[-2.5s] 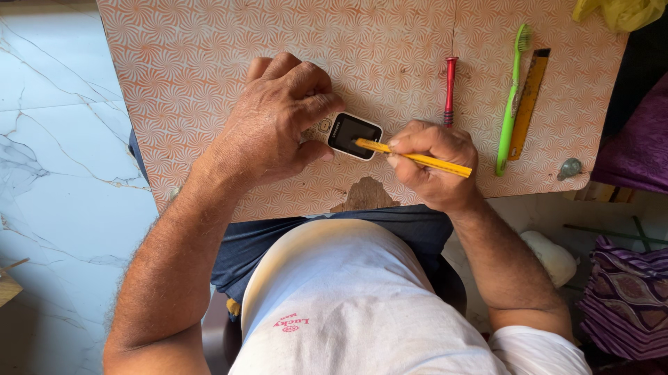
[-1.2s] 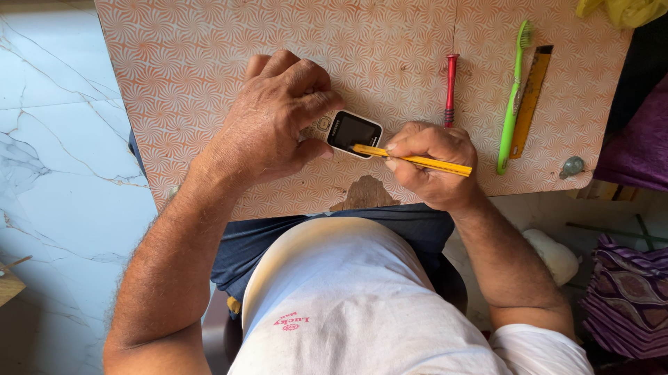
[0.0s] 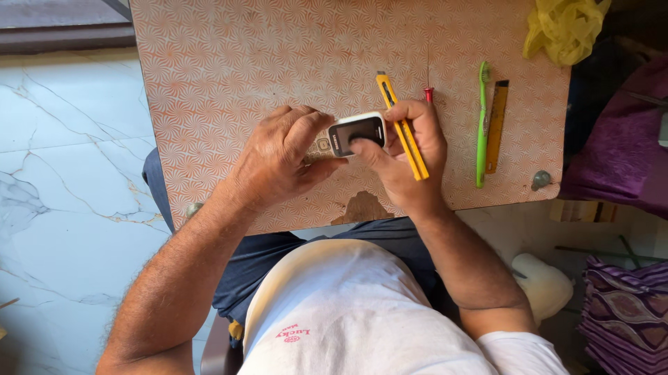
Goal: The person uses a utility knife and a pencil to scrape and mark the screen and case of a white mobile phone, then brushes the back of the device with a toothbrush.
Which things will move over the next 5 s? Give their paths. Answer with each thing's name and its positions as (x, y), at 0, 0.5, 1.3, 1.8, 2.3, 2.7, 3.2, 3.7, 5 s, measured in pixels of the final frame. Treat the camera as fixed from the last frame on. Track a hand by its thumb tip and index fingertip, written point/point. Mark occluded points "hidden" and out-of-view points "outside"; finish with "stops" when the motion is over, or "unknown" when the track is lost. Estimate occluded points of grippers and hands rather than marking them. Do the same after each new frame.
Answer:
white keypad mobile phone: (336, 141) (336, 135) (335, 134) (336, 138) (342, 143) (341, 136) (333, 130) (331, 141) (345, 172)
yellow utility knife: (402, 126) (399, 122) (411, 135) (384, 156) (384, 156) (384, 156) (387, 131) (407, 159) (426, 134)
left hand: (343, 165)/(330, 119) (346, 162)/(327, 113) (348, 163)/(327, 108) (350, 170)/(336, 110) (353, 178)/(346, 118) (353, 168)/(341, 111) (344, 154)/(337, 115) (350, 173)/(330, 125) (341, 178)/(364, 162)
right hand: (357, 146)/(387, 116) (372, 158)/(391, 110) (387, 150)/(404, 121) (402, 137)/(411, 110) (365, 153)/(365, 91) (387, 138)/(406, 101) (404, 152)/(394, 125) (409, 185)/(422, 153) (418, 153)/(410, 145)

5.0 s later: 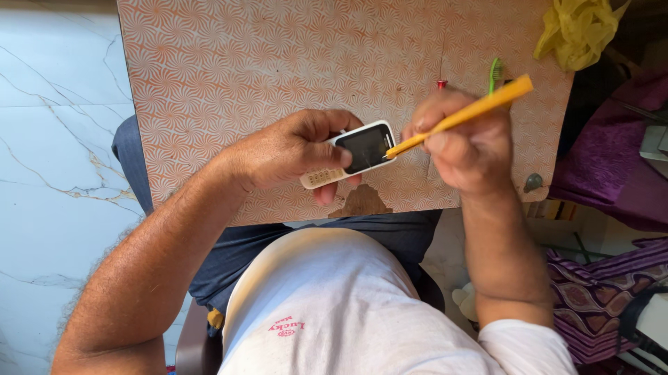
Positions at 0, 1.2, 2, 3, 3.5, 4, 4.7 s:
white keypad mobile phone: (350, 155) (347, 156) (346, 157) (344, 149) (317, 151) (325, 148) (325, 145)
yellow utility knife: (458, 117) (436, 141) (435, 138) (450, 184) (417, 173) (400, 173) (398, 171)
left hand: (347, 161)/(369, 146) (342, 139)/(371, 147) (344, 141)/(370, 149) (343, 148)/(354, 137) (324, 164)/(312, 130) (332, 170)/(317, 118) (334, 169)/(317, 119)
right hand: (432, 139)/(424, 131) (409, 150)/(413, 141) (409, 149)/(412, 140) (418, 181)/(426, 170) (391, 170)/(392, 161) (373, 164)/(382, 154) (372, 165)/(381, 157)

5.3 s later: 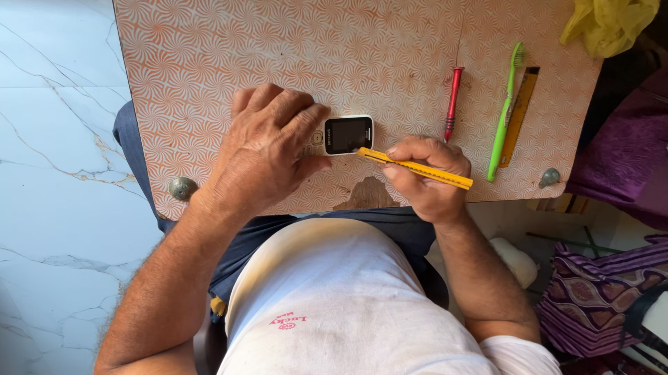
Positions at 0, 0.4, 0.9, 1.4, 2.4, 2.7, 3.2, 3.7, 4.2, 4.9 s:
left hand: (329, 170)/(327, 108) (314, 173)/(313, 116) stops
right hand: (389, 164)/(399, 153) (401, 163)/(403, 152) (391, 158)/(403, 151) (374, 148)/(384, 138) (389, 165)/(399, 158) (388, 161)/(398, 154) (388, 167)/(397, 159) (387, 162)/(396, 154) (386, 167)/(396, 155) (386, 173)/(394, 162)

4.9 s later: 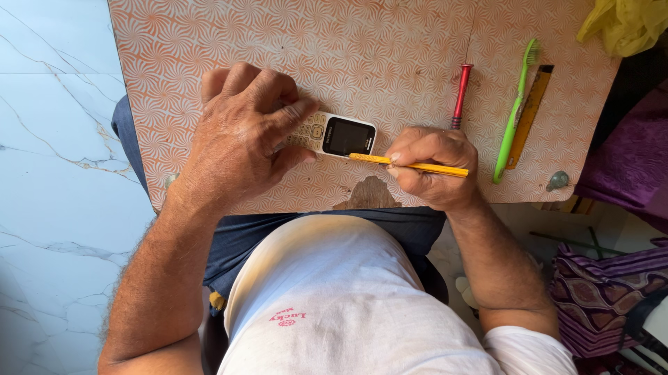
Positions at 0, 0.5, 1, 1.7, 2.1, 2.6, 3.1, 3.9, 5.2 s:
white keypad mobile phone: (328, 133) (328, 134) (328, 133) (329, 135) (328, 136) (327, 137) (327, 135) (341, 119) (358, 121)
yellow utility knife: (408, 165) (412, 161) (410, 163) (411, 161) (415, 156) (409, 167) (409, 165) (431, 151) (432, 150)
left hand: (317, 164)/(319, 106) (313, 165)/(318, 107) (313, 165)/(320, 106) (315, 166)/(318, 107) (313, 167)/(319, 108) (314, 168)/(318, 109) (314, 167)/(317, 108) (328, 139)/(326, 110) (340, 144)/(345, 99)
right hand: (392, 170)/(401, 159) (395, 168)/(404, 155) (391, 169)/(401, 157) (394, 164)/(403, 154) (399, 155)/(411, 148) (394, 169)/(402, 161) (393, 165)/(403, 158) (415, 147)/(425, 138) (419, 145)/(429, 138)

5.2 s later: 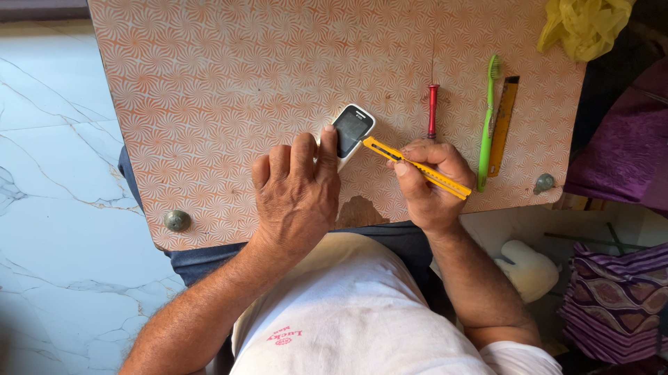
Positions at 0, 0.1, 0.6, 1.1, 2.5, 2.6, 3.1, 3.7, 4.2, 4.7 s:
left hand: (327, 169)/(326, 128) (328, 168)/(326, 127) (329, 167)/(326, 126) (329, 169)/(326, 127) (337, 176)/(330, 132) (337, 177)/(332, 133) (339, 174)/(334, 134) (340, 176)/(335, 137) stops

